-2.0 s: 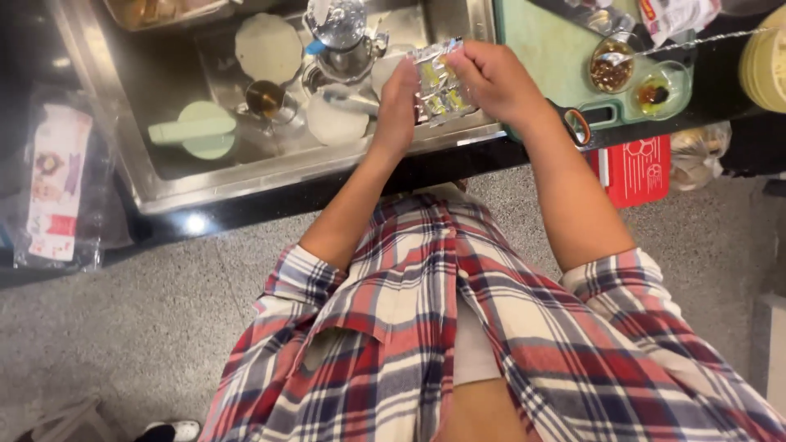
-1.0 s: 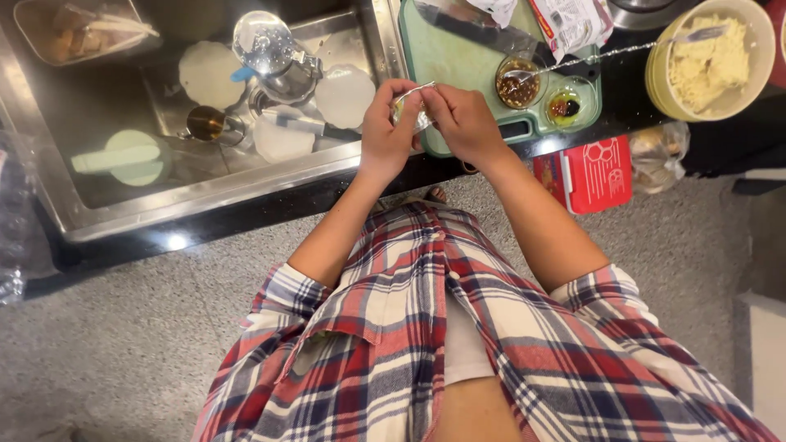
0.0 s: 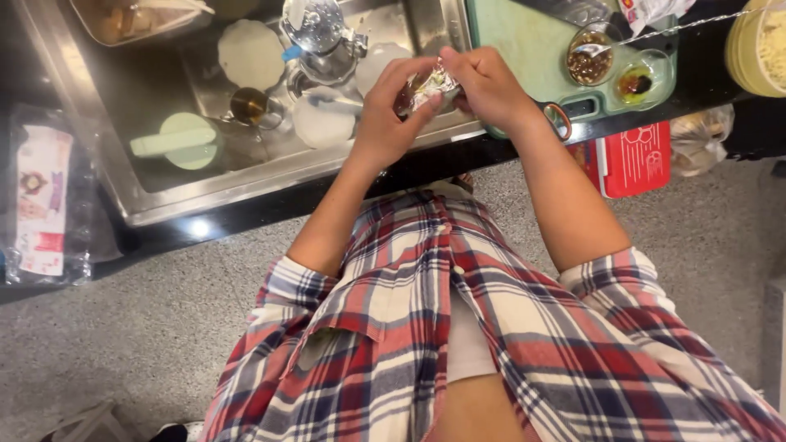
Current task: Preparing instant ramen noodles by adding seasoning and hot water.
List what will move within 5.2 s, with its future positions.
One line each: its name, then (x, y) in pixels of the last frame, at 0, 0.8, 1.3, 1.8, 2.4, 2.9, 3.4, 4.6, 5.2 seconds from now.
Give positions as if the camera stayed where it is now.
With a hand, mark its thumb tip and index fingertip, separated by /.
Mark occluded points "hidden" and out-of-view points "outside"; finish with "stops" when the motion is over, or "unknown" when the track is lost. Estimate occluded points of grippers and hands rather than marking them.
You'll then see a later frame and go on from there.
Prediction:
silver and yellow foil seasoning sachet: (430, 87) (433, 101) (434, 101) (495, 55) (449, 95) (456, 82) (443, 52) (213, 49) (221, 37)
black and orange scissors: (554, 118) (554, 118) (554, 118) (554, 118) (554, 118) (550, 123) (590, 104) (172, 118) (183, 110)
left hand: (439, 103)/(430, 62) (415, 77)/(432, 85) (424, 88)/(422, 74) (352, 76)/(389, 60) (457, 99)/(458, 91) (459, 81)/(454, 75) (462, 60)/(430, 42) (240, 59)/(206, 39) (243, 52)/(217, 31)
right hand: (448, 49)/(458, 91) (444, 82)/(438, 78) (443, 64)/(443, 93) (495, 29)/(500, 66) (462, 68)/(471, 89) (516, 147)/(530, 104) (537, 135)/(538, 100) (292, 128)/(290, 102) (287, 114)/(281, 95)

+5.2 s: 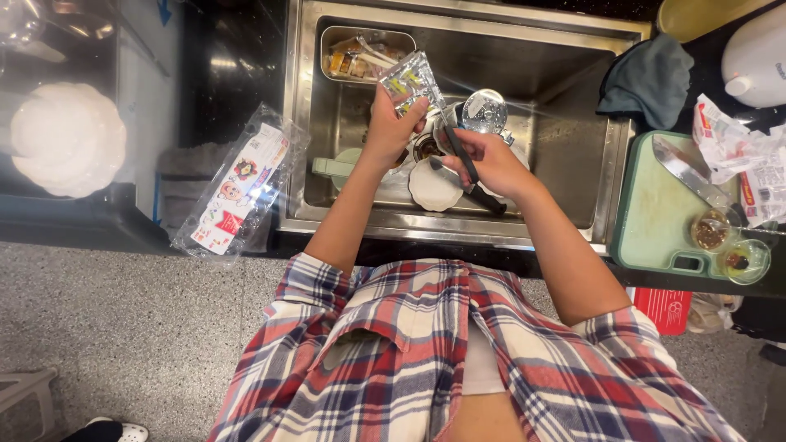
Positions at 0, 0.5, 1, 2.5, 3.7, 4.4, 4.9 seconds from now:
silver and yellow foil seasoning sachet: (411, 83) (405, 79) (406, 76) (404, 78) (585, 181) (681, 223) (686, 219)
black and orange scissors: (453, 139) (446, 131) (455, 116) (453, 100) (724, 246) outside outside
left hand: (425, 102)/(408, 78) (419, 95)/(404, 75) (427, 93)/(415, 79) (413, 74)/(416, 78) (581, 178)/(583, 174) (666, 222)/(672, 216) (666, 224)/(681, 208)
right hand: (443, 163)/(438, 146) (435, 147)/(428, 128) (436, 133)/(430, 120) (429, 119)/(422, 109) (612, 251)/(627, 236) (705, 226)/(716, 217) (693, 232)/(701, 232)

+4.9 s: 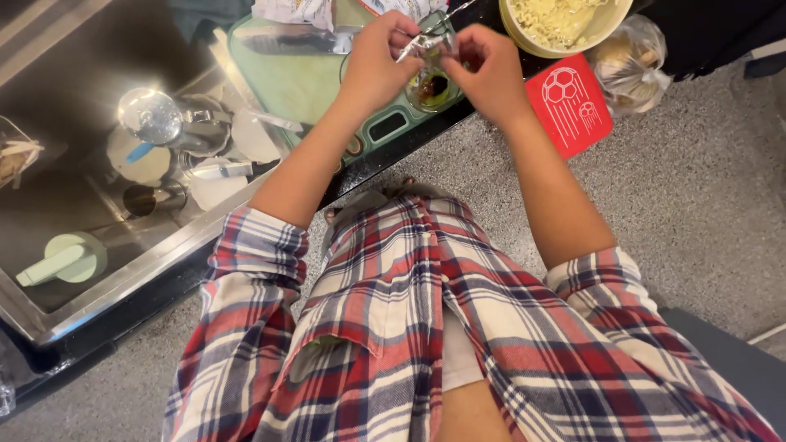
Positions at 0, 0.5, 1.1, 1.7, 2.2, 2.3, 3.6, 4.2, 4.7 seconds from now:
silver and yellow foil seasoning sachet: (430, 47) (438, 51) (435, 57) (439, 62) (437, 61) (439, 62) (444, 69) (444, 72) (446, 58)
left hand: (421, 65)/(419, 37) (435, 62)/(421, 49) (429, 59)/(430, 45) (436, 73)/(434, 54) (429, 74)/(435, 52) (426, 71)/(432, 49) (424, 70)/(430, 61) (425, 75)/(426, 66) (422, 66)/(425, 46)
right hand: (443, 57)/(451, 51) (438, 73)/(450, 66) (439, 85)/(447, 67) (440, 73)/(449, 46) (441, 72)/(448, 53) (441, 73)/(444, 50) (442, 86)/(434, 54) (451, 91)/(439, 57) (453, 74)/(452, 58)

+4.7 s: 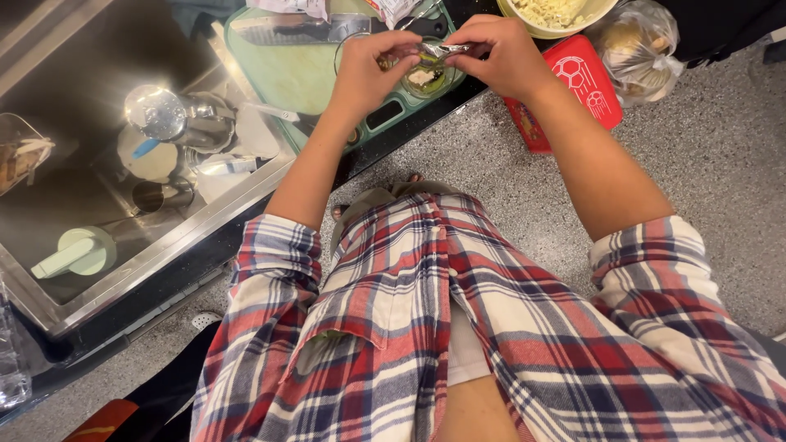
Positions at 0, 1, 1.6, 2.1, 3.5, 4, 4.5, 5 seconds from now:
silver and yellow foil seasoning sachet: (440, 50) (429, 54) (430, 50) (430, 47) (426, 51) (422, 60) (432, 49) (428, 49)
left hand: (416, 59)/(418, 39) (429, 64)/(426, 42) (424, 56)/(424, 47) (423, 53)/(423, 41) (412, 67)/(406, 55) (414, 69)/(413, 61) (423, 65)/(413, 62) (429, 48)/(395, 60)
right hand: (448, 66)/(446, 50) (446, 62)/(450, 53) (449, 56)/(449, 53) (446, 53)/(446, 53) (437, 61)/(440, 47) (434, 66)/(433, 56) (440, 60)/(440, 49) (444, 45)/(444, 32)

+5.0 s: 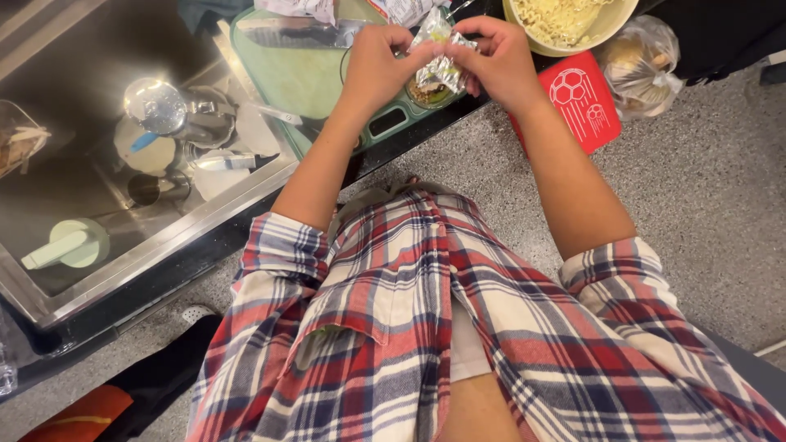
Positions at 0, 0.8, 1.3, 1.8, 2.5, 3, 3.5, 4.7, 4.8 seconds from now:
silver and yellow foil seasoning sachet: (438, 53) (324, 47) (359, 46) stops
silver and yellow foil seasoning sachet: hidden (415, 9) (400, 2) (348, 53) (264, 59) (198, 61) (110, 98) (89, 112) (88, 112)
black and orange scissors: (311, 124) (311, 124) (311, 124) (311, 124) (311, 124) (363, 96) (13, 182) outside outside
left hand: (439, 52)/(404, 62) (310, 47)/(311, 66) (341, 55)/(327, 41) (315, 75)/(309, 67) (248, 69)/(260, 71) (186, 69)/(151, 43) (106, 102)/(91, 95) (87, 111)/(82, 109) (86, 112)/(79, 110)
right hand: (453, 50)/(453, 37) (420, 23)/(416, 35) (416, 16)/(405, 8) (364, 61)/(371, 53) (392, 62)/(392, 42) (453, 100)/(447, 66) (260, 130)/(248, 77) (124, 156)/(132, 133) (117, 158)/(127, 135)

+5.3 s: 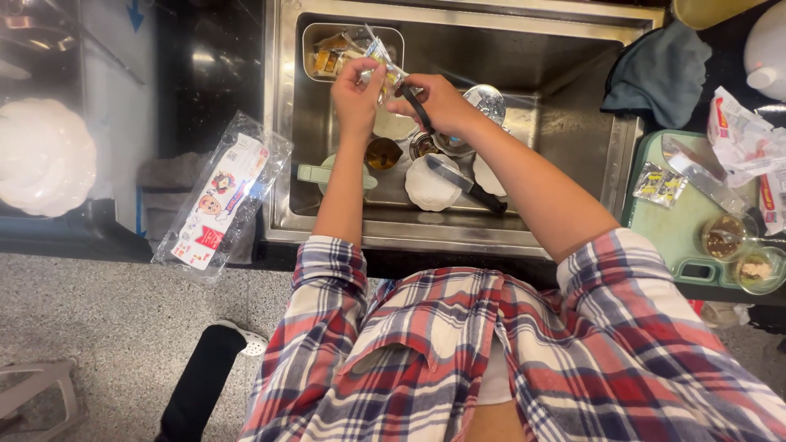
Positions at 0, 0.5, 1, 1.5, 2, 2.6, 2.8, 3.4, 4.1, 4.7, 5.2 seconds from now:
silver and yellow foil seasoning sachet: (384, 66) (372, 77) (508, 140) (643, 222) (674, 223) (688, 233) (688, 232) (693, 232) (694, 227) stops
black and orange scissors: (409, 96) (406, 87) (588, 164) (740, 289) outside outside outside outside stops
left hand: (381, 68)/(377, 63) (369, 76)/(365, 72) (499, 129)/(503, 120) (649, 209)/(651, 206) (685, 209)/(681, 209) (688, 215)/(675, 222) (683, 222)/(692, 222) (690, 227)/(695, 224) (687, 221)/(688, 218) (679, 231)/(683, 223) (683, 223)/(689, 218)
right hand: (388, 108)/(397, 97) (389, 105)/(393, 87) (545, 177)/(556, 155) (665, 274)/(681, 263) (685, 255)/(726, 242) (700, 241)/(730, 231) (700, 234)/(732, 222) (703, 227)/(733, 217) stops

